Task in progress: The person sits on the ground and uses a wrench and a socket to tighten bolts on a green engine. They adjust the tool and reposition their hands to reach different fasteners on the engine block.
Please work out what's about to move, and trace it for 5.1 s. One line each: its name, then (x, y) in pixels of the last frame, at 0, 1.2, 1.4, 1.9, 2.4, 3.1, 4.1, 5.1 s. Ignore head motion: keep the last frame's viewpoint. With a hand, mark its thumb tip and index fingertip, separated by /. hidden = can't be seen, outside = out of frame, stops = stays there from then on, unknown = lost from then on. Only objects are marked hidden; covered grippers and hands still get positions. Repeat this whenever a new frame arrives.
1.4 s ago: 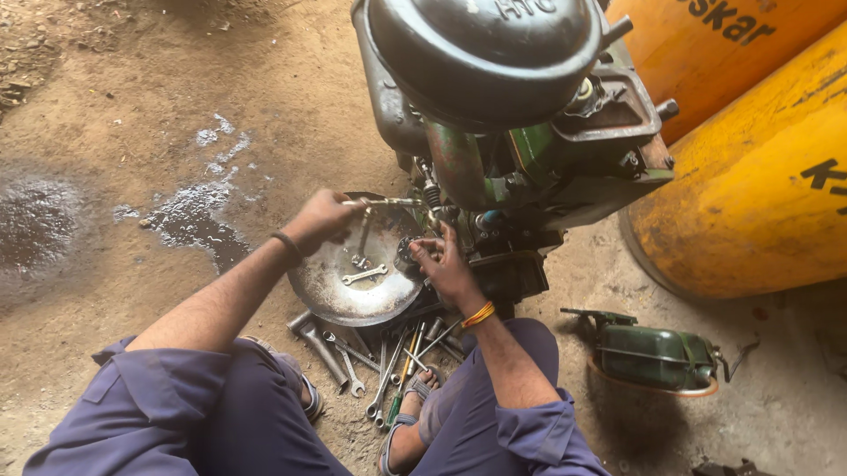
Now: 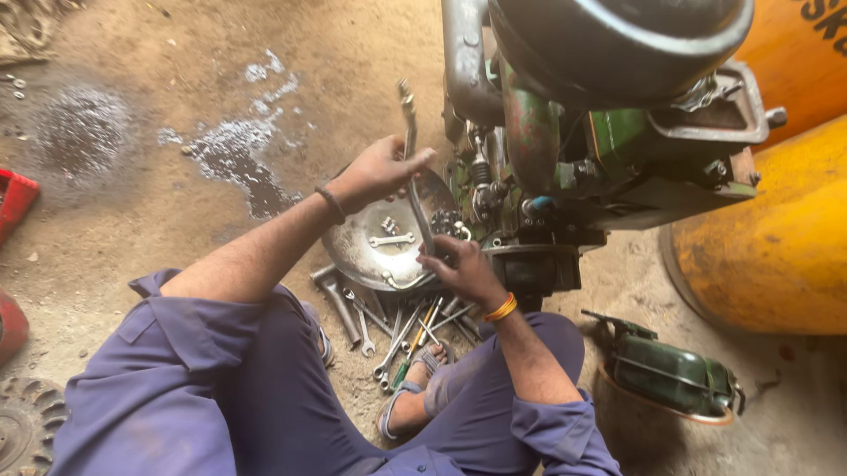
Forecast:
braided fuel hose with metal T-pipe: (416, 201) (432, 229) stops
left hand: (434, 159)/(412, 167) (450, 192)/(452, 184) (452, 186)/(456, 179) (453, 194)/(450, 184) (449, 198)/(451, 184) (447, 199)/(454, 188) (447, 194)/(454, 180) (448, 203)/(444, 186)
right hand: (421, 260)/(422, 250) (433, 238)/(419, 239) (440, 233)/(425, 238) (439, 234)/(425, 243) stops

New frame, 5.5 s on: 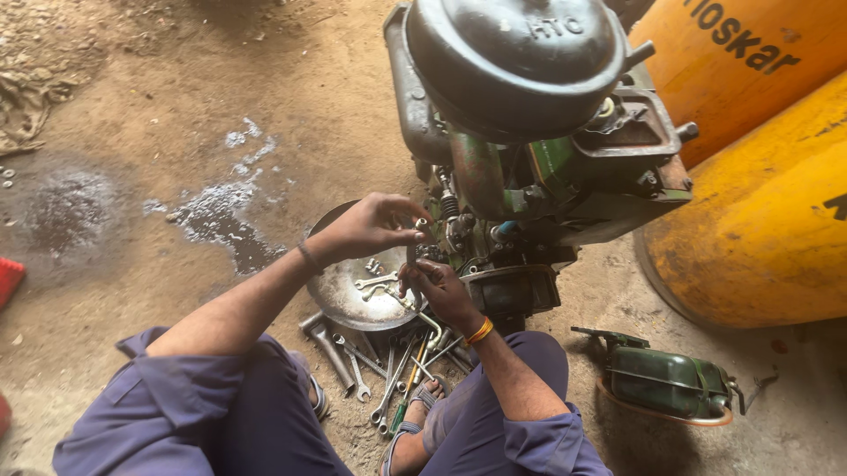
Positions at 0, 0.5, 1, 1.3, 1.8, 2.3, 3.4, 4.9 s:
left hand: (422, 239)/(427, 222) (413, 247)/(410, 231) (410, 246)/(409, 230) (410, 244)/(414, 229) (409, 245)/(409, 229) (415, 241)/(409, 227) (415, 242)/(413, 228) (415, 235)/(417, 223)

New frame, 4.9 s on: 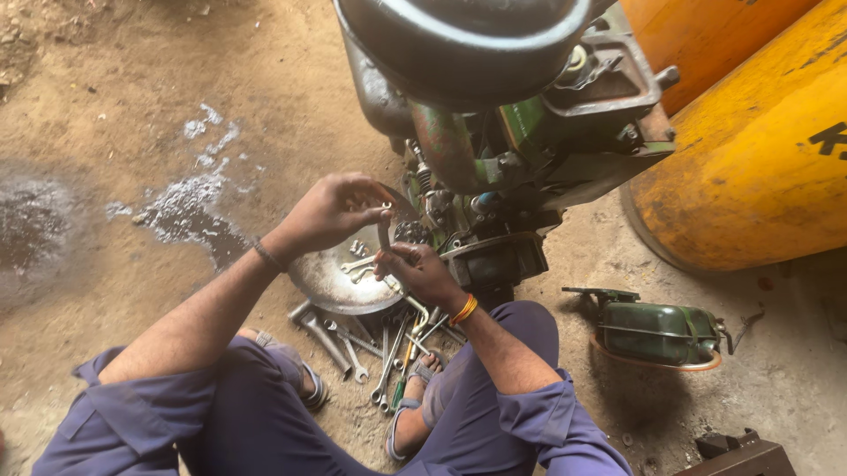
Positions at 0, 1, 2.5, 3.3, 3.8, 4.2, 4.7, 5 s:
braided fuel hose with metal T-pipe: (385, 246) (394, 250) (401, 241) (386, 254) (509, 310) (823, 441) (707, 225) (580, 236)
left hand: (390, 216)/(391, 202) (397, 223)/(389, 207) (394, 214)/(392, 205) (381, 222)/(376, 213) (381, 220)/(381, 211) (386, 231)/(386, 222) (385, 224)/(387, 209) (382, 232)/(379, 222)
right hand: (382, 256)/(375, 263) (390, 256)/(382, 259) (399, 241)/(387, 252) (382, 260)/(375, 254) (577, 305)/(576, 284) outside (733, 266)/(719, 270) (632, 284)/(641, 281)

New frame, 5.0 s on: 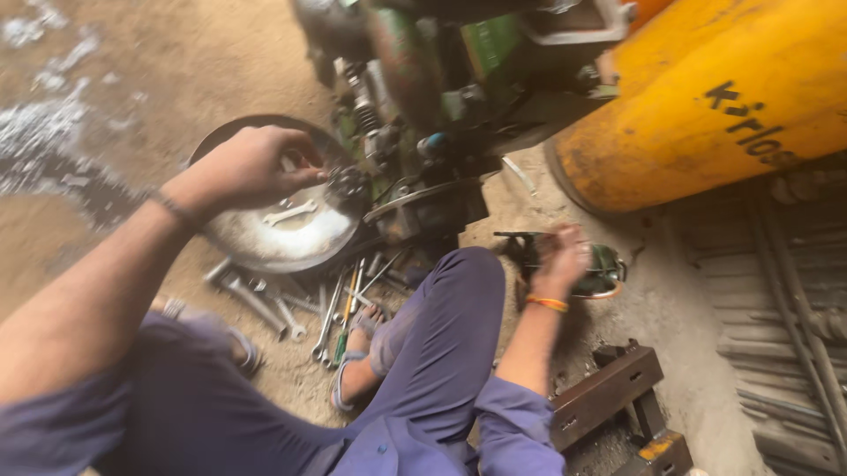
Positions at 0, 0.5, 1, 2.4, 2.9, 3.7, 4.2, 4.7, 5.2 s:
small open-ended spanner: (290, 213) (290, 213) hidden (322, 183) (358, 177) (280, 226) (277, 215) stops
large open-ended spanner: (287, 315) (287, 315) (287, 315) (287, 315) (287, 315) (287, 315) (287, 315) (287, 315) (293, 283)
left hand: (322, 177)/(316, 165) (266, 189)/(256, 178) (290, 202)/(282, 199) (336, 195)/(339, 187) (351, 186)/(347, 187) (287, 236)/(292, 238) (302, 273)/(304, 283) (316, 311)/(311, 313) (282, 303)/(285, 306)
right hand: (561, 226)/(569, 223) (481, 156)/(468, 162) (424, 134)/(430, 134) (431, 131)/(437, 115) (409, 139)/(415, 110) (399, 133)/(407, 138) (420, 138)/(427, 141) (432, 137)/(442, 140) (406, 137)/(420, 140)

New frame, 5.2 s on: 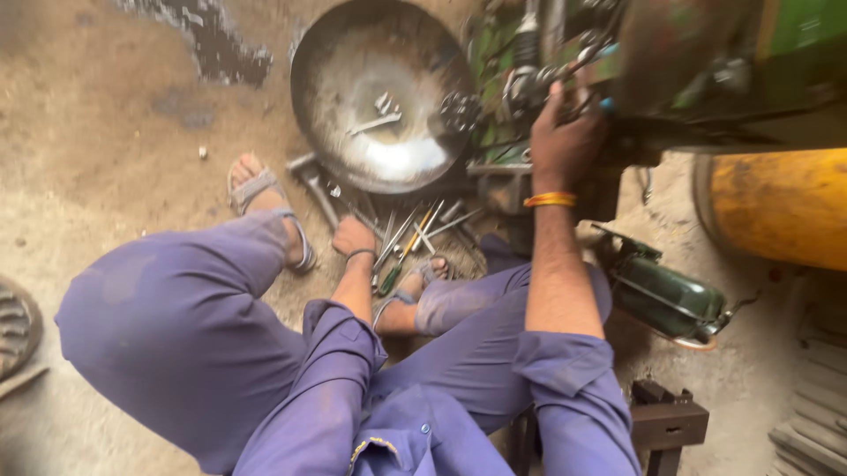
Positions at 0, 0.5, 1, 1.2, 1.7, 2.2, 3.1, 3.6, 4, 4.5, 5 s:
large open-ended spanner: (367, 201) (387, 175) (538, 91) (507, 97) (493, 87) (495, 79) (506, 59) (505, 54) (499, 65) (510, 73) (521, 70)
left hand: (351, 214)/(352, 217) (395, 162)/(386, 167) (519, 89)/(486, 61) (475, 124)/(480, 112) (455, 116)/(435, 111) (446, 101)/(449, 99) (472, 69)/(465, 62) (464, 72)/(461, 64) (448, 77)/(449, 75) (464, 84)/(467, 78) (477, 73)/(480, 66)
right hand: (555, 84)/(569, 92) (525, 68)/(556, 55) (516, 85)/(504, 88) (500, 76)/(471, 79) (500, 74)/(479, 62) (510, 73)/(489, 60) (508, 62)/(490, 41) (510, 66)/(506, 46) (505, 79)/(505, 61) (515, 81)/(505, 58) (524, 81)/(506, 65)

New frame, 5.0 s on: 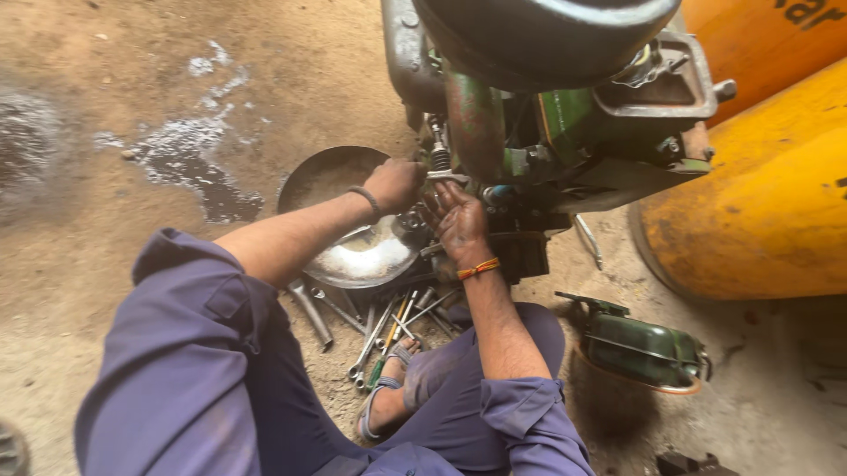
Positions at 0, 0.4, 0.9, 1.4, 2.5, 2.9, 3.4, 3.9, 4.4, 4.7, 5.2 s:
large open-ended spanner: (442, 176) (431, 173) (415, 195) (427, 188) (421, 199) (418, 203) (421, 204) (417, 208) (414, 207) (407, 205) (407, 209)
left hand: (418, 185)/(420, 180) (415, 183)/(408, 184) (413, 203)/(407, 205) (422, 208)/(421, 213) (358, 94)/(364, 140) (336, 81)/(350, 140) (323, 62)/(328, 72) (343, 74)/(347, 87) (353, 81)/(375, 131) (409, 131)/(418, 174) (392, 135)/(392, 171)
right hand: (454, 185)/(439, 176) (449, 180)/(438, 167) (425, 184)/(416, 180) (442, 180)/(430, 176) (449, 181)/(442, 179) (445, 185)/(437, 185) (449, 186)/(440, 185) (442, 187)/(438, 187) (438, 186)/(434, 187) (431, 187)/(424, 187) (422, 187)/(421, 189)

